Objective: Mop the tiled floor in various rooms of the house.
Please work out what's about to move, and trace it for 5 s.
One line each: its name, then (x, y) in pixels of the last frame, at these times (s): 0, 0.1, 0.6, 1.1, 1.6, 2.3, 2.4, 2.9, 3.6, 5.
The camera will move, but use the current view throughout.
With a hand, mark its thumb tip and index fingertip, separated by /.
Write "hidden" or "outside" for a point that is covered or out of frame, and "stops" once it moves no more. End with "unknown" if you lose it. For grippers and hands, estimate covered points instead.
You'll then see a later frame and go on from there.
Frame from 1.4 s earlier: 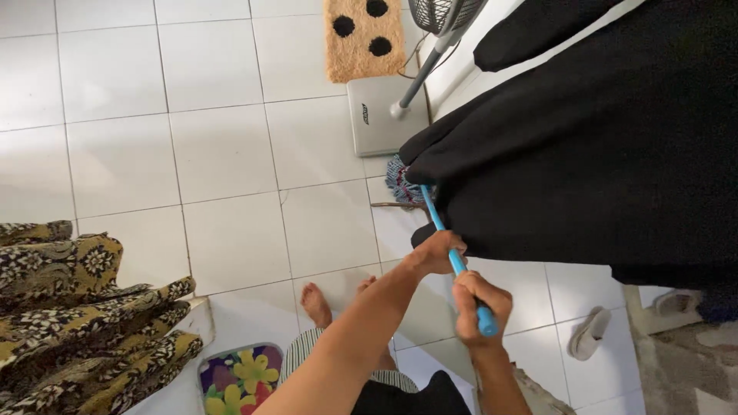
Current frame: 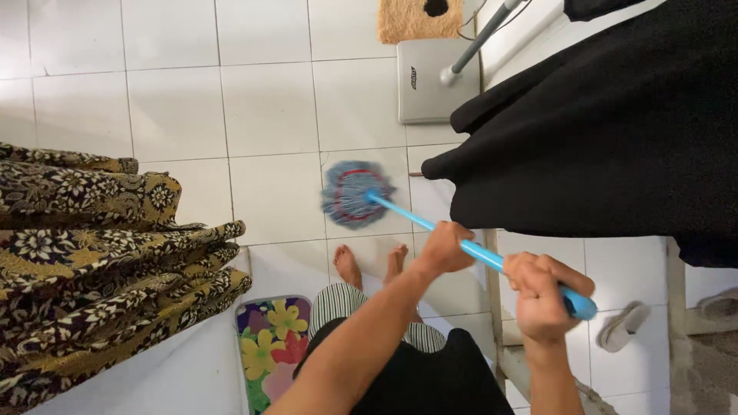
string mop with blue handle: (408, 216) (428, 216) (335, 227) (318, 249) (455, 263) (436, 310) (448, 317) (550, 369) (522, 411) (313, 373)
left hand: (472, 250)/(462, 250) (488, 256)/(475, 255) (406, 244)/(391, 252) (400, 265)/(390, 269) (505, 323)/(494, 316) (468, 345)/(465, 340) (482, 355)/(480, 349) (549, 412)/(545, 407) outside (382, 387)/(373, 382)
right hand: (528, 267)/(535, 294) (527, 272)/(541, 302) (407, 273)/(422, 285) (445, 279)/(448, 297) (552, 385)/(559, 406) outside outside outside outside outside

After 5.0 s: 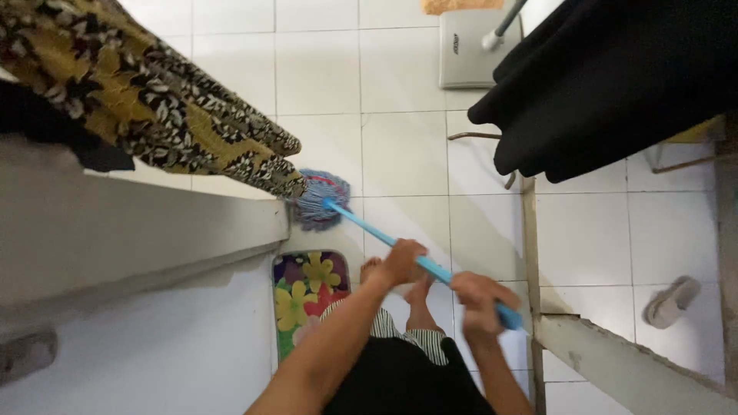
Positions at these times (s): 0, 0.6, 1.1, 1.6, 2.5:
string mop with blue handle: (368, 228) (460, 242) (348, 248) (477, 237) (353, 238)
left hand: (427, 271)/(418, 266) (496, 298)/(481, 290) (409, 284)/(402, 281) (512, 296)/(508, 292) (412, 270)/(406, 268)
right hand: (471, 286)/(457, 290) (517, 317)/(518, 334) (458, 295)/(462, 314) (588, 339)/(589, 358) (470, 270)/(467, 288)

